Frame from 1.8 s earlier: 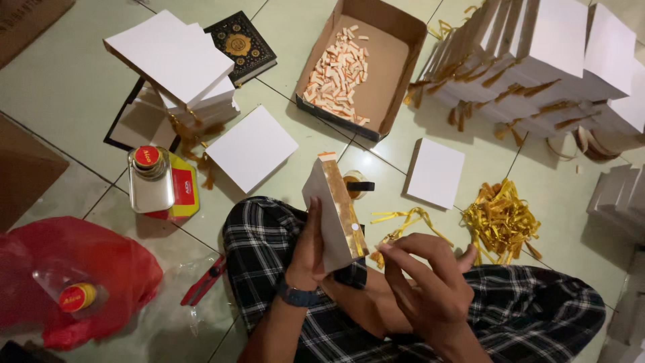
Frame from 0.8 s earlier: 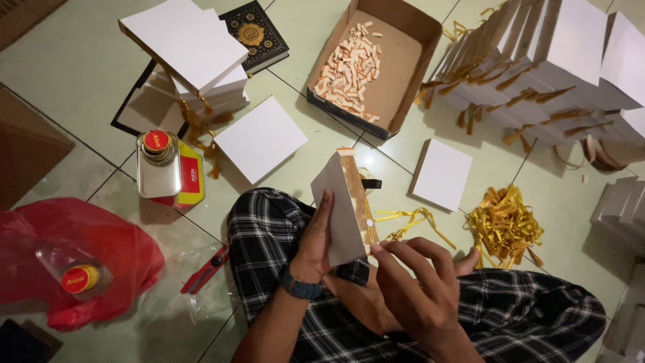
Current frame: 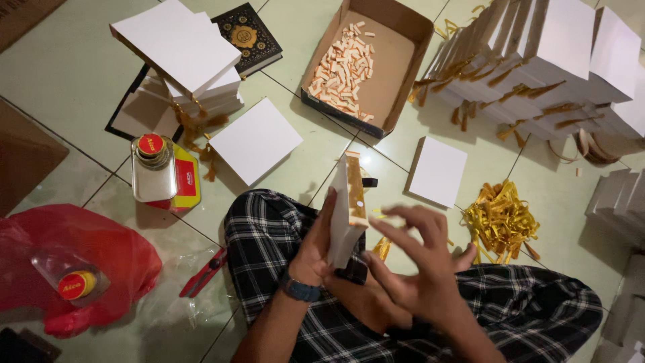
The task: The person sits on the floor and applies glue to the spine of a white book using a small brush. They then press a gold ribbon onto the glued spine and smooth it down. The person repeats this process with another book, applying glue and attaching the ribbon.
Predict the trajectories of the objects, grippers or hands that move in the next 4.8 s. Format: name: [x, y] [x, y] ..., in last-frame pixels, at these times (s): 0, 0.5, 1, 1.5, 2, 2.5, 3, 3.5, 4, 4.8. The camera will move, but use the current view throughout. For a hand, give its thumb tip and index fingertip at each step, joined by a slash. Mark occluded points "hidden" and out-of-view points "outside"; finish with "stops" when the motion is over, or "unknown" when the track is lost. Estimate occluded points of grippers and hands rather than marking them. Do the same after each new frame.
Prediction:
left hand: [333, 195]/[372, 207] [334, 203]/[364, 203] [341, 198]/[361, 208] [339, 193]/[361, 207] [338, 203]/[371, 204] [333, 205]/[353, 201] [333, 207]/[345, 199] [333, 208]/[343, 199] [338, 196]/[343, 208] [348, 198]/[356, 210]
right hand: [366, 260]/[374, 225] [353, 234]/[345, 210] [356, 229]/[346, 209] [357, 228]/[350, 210] [390, 235]/[384, 222] [389, 250]/[378, 244] [385, 253]/[385, 248] [391, 249]/[392, 250] [449, 233]/[455, 218] [466, 228]/[460, 228]

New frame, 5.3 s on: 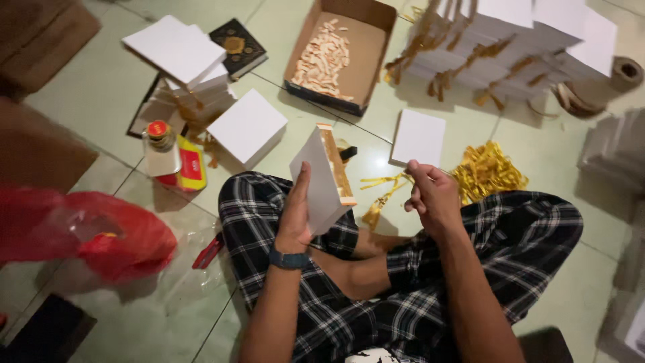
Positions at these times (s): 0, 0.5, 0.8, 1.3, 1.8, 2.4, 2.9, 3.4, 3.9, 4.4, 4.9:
white book with glued spine and gold tassel: [322, 179] [339, 185] [347, 191] [337, 195] [333, 188] [328, 187] [349, 221] [353, 227] [351, 213] stops
left hand: [305, 164]/[320, 177] [330, 162]/[350, 177] [338, 170]/[362, 186] [325, 186]/[349, 181] [317, 179]/[338, 172] [328, 228]/[323, 175] [341, 196]/[361, 200] [343, 201]/[359, 200] [357, 234]/[348, 214] [327, 216]/[340, 202] [324, 215]/[334, 201]
right hand: [413, 169]/[410, 177] [381, 214]/[383, 189] [359, 209]/[355, 187] [341, 196]/[335, 180] [331, 187]/[333, 154] [384, 153]/[376, 126] [375, 150]/[356, 143] [367, 166]/[355, 156] [407, 164]/[395, 140] [379, 204]/[381, 171] [374, 205]/[380, 175]

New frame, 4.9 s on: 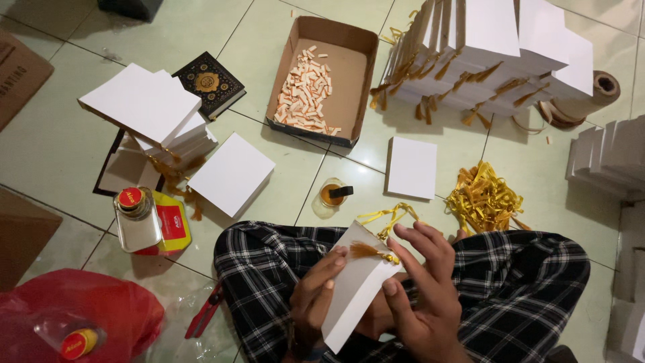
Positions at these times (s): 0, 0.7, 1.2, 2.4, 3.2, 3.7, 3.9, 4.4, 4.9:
white book with glued spine and gold tassel: [358, 284] [354, 286] [351, 286] [352, 283] [277, 200] [272, 188] [269, 190] [248, 185] [233, 172]
left hand: [331, 286]/[341, 269] [327, 291]/[342, 270] [326, 289]/[341, 271] [345, 295]/[333, 284] [245, 228]/[254, 204] [281, 222]/[268, 206] [273, 226]/[261, 207] [170, 225]/[176, 208] [176, 212]/[174, 210]
right hand: [392, 287]/[394, 248] [388, 285]/[391, 240] [385, 284]/[387, 247] [385, 277]/[386, 240] [394, 246]/[396, 224] [342, 219]/[327, 212] [302, 197]/[299, 187] [270, 179]/[272, 173] [254, 165]/[259, 162]

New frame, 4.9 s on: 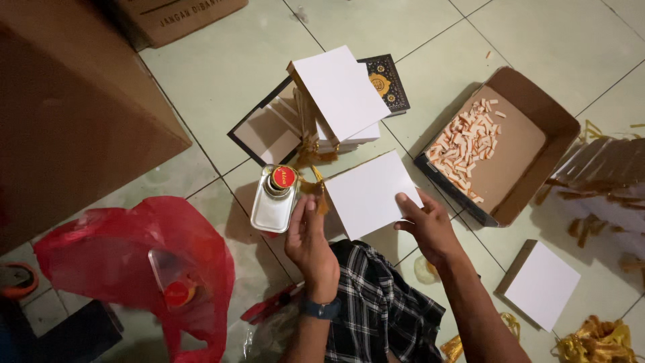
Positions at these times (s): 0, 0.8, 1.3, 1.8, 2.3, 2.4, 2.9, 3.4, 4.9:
white book with printed pages: [539, 284] [539, 284] [546, 280] outside outside outside [452, 358] [377, 302] outside
gold ribbon with tassel: [509, 323] [509, 323] [509, 323] [509, 323] [509, 323] [509, 323] [509, 323] [492, 319] [513, 349]
left hand: [311, 210]/[304, 202] [390, 251]/[378, 236] [520, 353]/[522, 340] [519, 335]/[532, 348] [493, 313]/[509, 332] [487, 303]/[503, 322] [431, 270]/[443, 288] [406, 273]/[415, 295] [517, 337]/outside
right hand: [403, 202]/[401, 196] [535, 285]/[590, 298] [570, 297]/[563, 296] outside outside outside outside [489, 342]/[490, 342] outside

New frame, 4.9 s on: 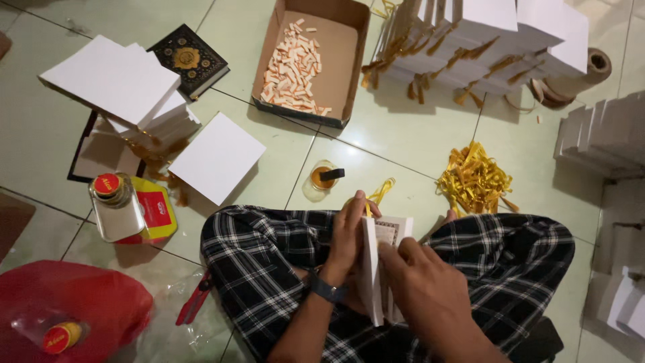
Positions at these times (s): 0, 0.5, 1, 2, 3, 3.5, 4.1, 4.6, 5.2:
white book with printed pages: [385, 267] [381, 257] [364, 239] [360, 252] [342, 277] [344, 275] [399, 255] [449, 230] [461, 228]
gold ribbon with tassel: [368, 211] [383, 260] [394, 286] [397, 300] [389, 222] [395, 224] [383, 296] [435, 159] [391, 231]
left hand: [359, 200]/[375, 222] [351, 202]/[358, 219] [348, 207]/[346, 215] [358, 196]/[367, 209] [341, 201]/[348, 206] [366, 202]/[371, 205] [364, 200]/[361, 204] [406, 247]/[403, 219] [382, 222]/[373, 213]
right hand: [394, 280]/[386, 259] [398, 321]/[393, 284] [394, 322]/[395, 311] [388, 218]/[372, 229] [393, 211]/[386, 216] [396, 222]/[388, 220] [410, 257]/[401, 230] [472, 230]/[464, 218] [484, 231]/[476, 222]

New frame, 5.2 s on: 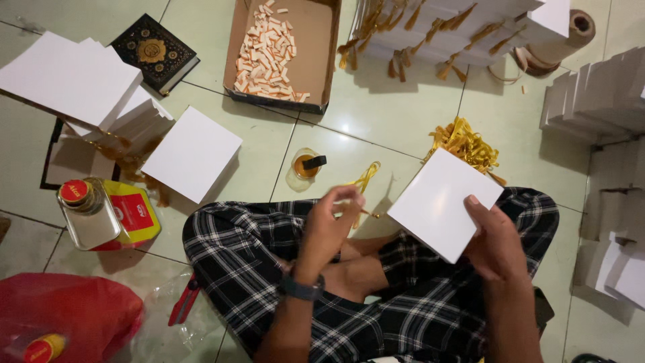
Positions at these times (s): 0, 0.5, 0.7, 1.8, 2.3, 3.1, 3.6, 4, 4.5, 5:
white book with printed pages: [445, 205] [391, 225] [395, 215] [268, 197] [270, 192] [267, 191] [269, 190] [274, 190] [279, 189] [297, 194]
gold ribbon with tassel: [371, 214] [457, 204] [470, 212] [331, 252] [338, 244] [334, 242] [334, 240] [339, 242] [338, 245] [340, 268]
black glue brush: [313, 162] [313, 162] [313, 162] [318, 157] [321, 160] [355, 129] [379, 107] [383, 109] [374, 116] [351, 186]
left hand: [364, 206]/[356, 197] [366, 217]/[367, 199] [323, 195]/[359, 190] [240, 193]/[250, 183] [244, 190]/[252, 183] [242, 188]/[253, 180] [242, 193]/[255, 178] [248, 190]/[259, 177] [256, 187]/[269, 178] [278, 184]/[300, 173]
right hand: [468, 206]/[461, 198] [418, 250]/[416, 225] [421, 237]/[418, 218] [316, 164]/[324, 157] [322, 172]/[326, 160] [381, 129]/[371, 120] [414, 107]/[406, 93] [420, 107]/[410, 93] [409, 116]/[401, 101] [375, 171]/[362, 142]

